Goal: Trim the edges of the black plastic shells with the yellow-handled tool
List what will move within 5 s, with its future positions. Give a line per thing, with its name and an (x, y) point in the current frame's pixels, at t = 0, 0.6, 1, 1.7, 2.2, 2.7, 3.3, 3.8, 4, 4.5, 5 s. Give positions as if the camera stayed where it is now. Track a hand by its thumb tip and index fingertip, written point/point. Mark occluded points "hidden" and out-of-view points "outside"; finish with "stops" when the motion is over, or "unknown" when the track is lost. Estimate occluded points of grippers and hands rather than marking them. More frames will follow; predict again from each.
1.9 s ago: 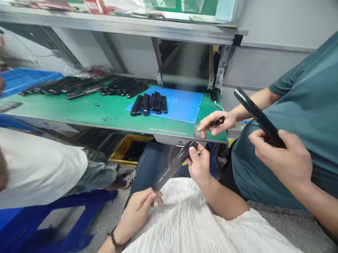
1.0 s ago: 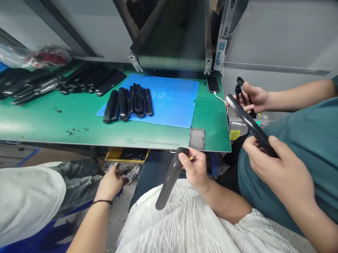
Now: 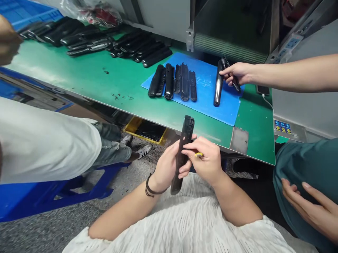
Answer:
black plastic shell: (182, 155) (140, 156) (139, 150) (155, 164) (158, 160) (153, 153) (153, 152) (140, 146) (137, 146) (124, 145) (126, 146)
yellow-handled trimming knife: (199, 155) (129, 118) (171, 152) (193, 120) (188, 136) (178, 149) (179, 155) (173, 161) (170, 161) (152, 140) (151, 160)
left hand: (180, 140)/(195, 137) (135, 141)/(146, 140) (136, 137)/(147, 135) (154, 152)/(160, 165) (155, 144)/(164, 158) (147, 137)/(159, 149) (145, 134)/(155, 148) (129, 125)/(142, 137) (123, 127)/(136, 136) (111, 136)/(118, 138) (119, 140)/(120, 135)
right hand: (184, 147)/(182, 149) (120, 122)/(110, 102) (168, 154)/(163, 152) (155, 151)/(180, 133) (153, 150)/(179, 142) (144, 175)/(170, 157) (145, 181)/(172, 164) (138, 193)/(163, 173) (135, 187)/(160, 171) (149, 149)/(147, 137) (132, 167)/(143, 166)

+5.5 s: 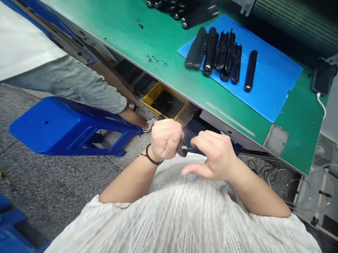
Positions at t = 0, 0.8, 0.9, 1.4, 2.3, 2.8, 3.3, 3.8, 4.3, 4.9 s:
black plastic shell: (177, 143) (189, 136) (191, 133) (194, 141) (188, 148) (187, 148) (182, 139) (178, 131) (167, 123) (158, 123)
yellow-handled trimming knife: (203, 148) (222, 136) (224, 134) (223, 139) (225, 127) (228, 125) (211, 134) (205, 143) (201, 146) (195, 141)
left hand: (178, 134)/(179, 145) (179, 128)/(185, 144) (186, 130)/(191, 145) (192, 148)/(186, 148) (189, 125)/(192, 144) (188, 124)/(190, 143) (176, 104)/(183, 129) (170, 92)/(179, 119) (148, 84)/(163, 106) (138, 106)/(147, 111)
right hand: (181, 168)/(194, 151) (182, 146)/(201, 143) (188, 138)/(203, 143) (194, 158)/(207, 143) (194, 142)/(207, 127) (188, 137)/(209, 131) (177, 152)/(195, 141) (172, 162)/(192, 150) (167, 164)/(186, 154) (169, 141)/(185, 148)

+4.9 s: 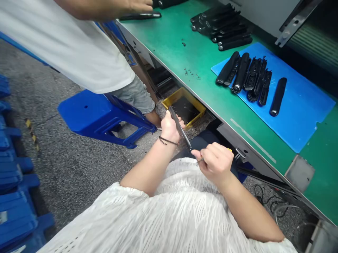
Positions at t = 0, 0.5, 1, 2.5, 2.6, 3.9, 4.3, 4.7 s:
black plastic shell: (180, 128) (174, 126) (195, 128) (202, 151) (204, 150) (215, 143) (207, 154) (208, 153)
yellow-handled trimming knife: (215, 155) (214, 152) (213, 148) (238, 162) (240, 161) (246, 150) (241, 148) (233, 149)
left hand: (166, 110)/(174, 116) (162, 114)/(169, 119) (176, 110)/(178, 113) (206, 135)/(196, 148) (209, 134)/(196, 149) (215, 134)/(204, 153) (217, 134)/(208, 155) (216, 134)/(209, 154)
right hand: (192, 149)/(204, 159) (209, 141)/(200, 120) (202, 147)/(204, 151) (195, 163)/(213, 164) (197, 161)/(215, 163) (208, 149)/(225, 154) (228, 146)/(232, 139) (224, 147)/(225, 144)

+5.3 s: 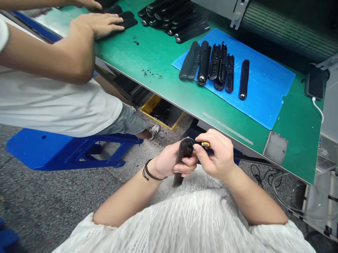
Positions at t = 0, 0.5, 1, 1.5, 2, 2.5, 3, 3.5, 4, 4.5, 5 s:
black plastic shell: (183, 159) (189, 147) (185, 136) (182, 134) (164, 100) (172, 77) (177, 62) (179, 56) stops
yellow-handled trimming knife: (205, 144) (205, 144) (217, 130) (228, 129) (242, 130) (303, 90) (325, 32) outside (330, 120) hidden (173, 177)
black plastic shell: hidden hidden hidden hidden hidden hidden hidden hidden (258, 139) (176, 153) (128, 136)
left hand: (192, 137)/(182, 162) (197, 132)/(188, 152) (193, 127)/(177, 138) (195, 125)/(180, 138) (167, 86)/(166, 101) unknown
right hand: (196, 145)/(196, 145) (194, 143)/(192, 136) (198, 140)/(204, 134) (192, 138)/(208, 139) (235, 127)/(233, 120) (273, 87)/(276, 86) (302, 27)/(317, 19) outside (300, 114)/(301, 111) (252, 197)/(241, 172) (151, 198)/(153, 195)

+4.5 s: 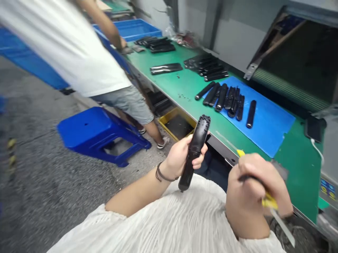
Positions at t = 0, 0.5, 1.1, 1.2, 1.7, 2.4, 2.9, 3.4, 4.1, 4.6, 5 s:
yellow-handled trimming knife: (264, 197) (191, 168) (198, 158) (197, 157) (210, 170) (221, 128) (227, 130) (214, 141) (212, 147) (207, 156) (207, 157)
black plastic shell: (194, 153) (168, 134) (182, 131) (187, 133) (185, 138) (185, 147) (189, 148) (190, 140) (191, 137) (185, 131) (179, 131)
left hand: (195, 135)/(208, 135) (161, 117)/(172, 111) (178, 126)/(189, 125) (182, 129)/(193, 132) (179, 129)/(189, 129) (182, 138)/(188, 130) (187, 136)/(194, 130) (188, 125)/(195, 124) (190, 121)/(197, 122) (183, 115)/(189, 118) (176, 120)/(180, 121)
right hand: (243, 168)/(239, 158) (173, 179)/(175, 178) (187, 152)/(183, 153) (189, 151)/(186, 156) (198, 152)/(194, 153) (189, 141)/(208, 135) (190, 140)/(211, 137) (184, 151)/(201, 146) (183, 157)/(199, 152) (176, 175)/(195, 164) (180, 161)/(193, 161)

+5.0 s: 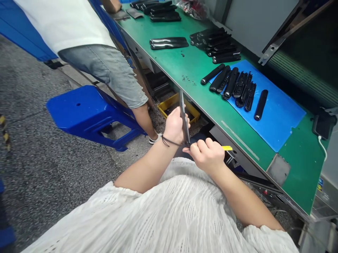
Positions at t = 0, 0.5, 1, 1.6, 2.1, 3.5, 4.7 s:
yellow-handled trimming knife: (213, 148) (197, 137) (209, 146) (225, 145) (235, 143) (224, 143) (205, 155)
black plastic shell: (184, 118) (174, 116) (196, 137) (197, 144) (206, 136) (199, 143) (184, 132)
left hand: (181, 105)/(185, 107) (168, 109)/(173, 109) (196, 126)/(196, 130) (200, 130)/(193, 142) (202, 129)/(200, 145) (201, 120)/(202, 137) (180, 99)/(187, 119)
right hand: (184, 151)/(197, 151) (190, 144)/(191, 129) (197, 148)/(200, 148) (190, 155)/(207, 151) (200, 142)/(213, 145) (194, 148)/(205, 144) (175, 170)/(192, 162)

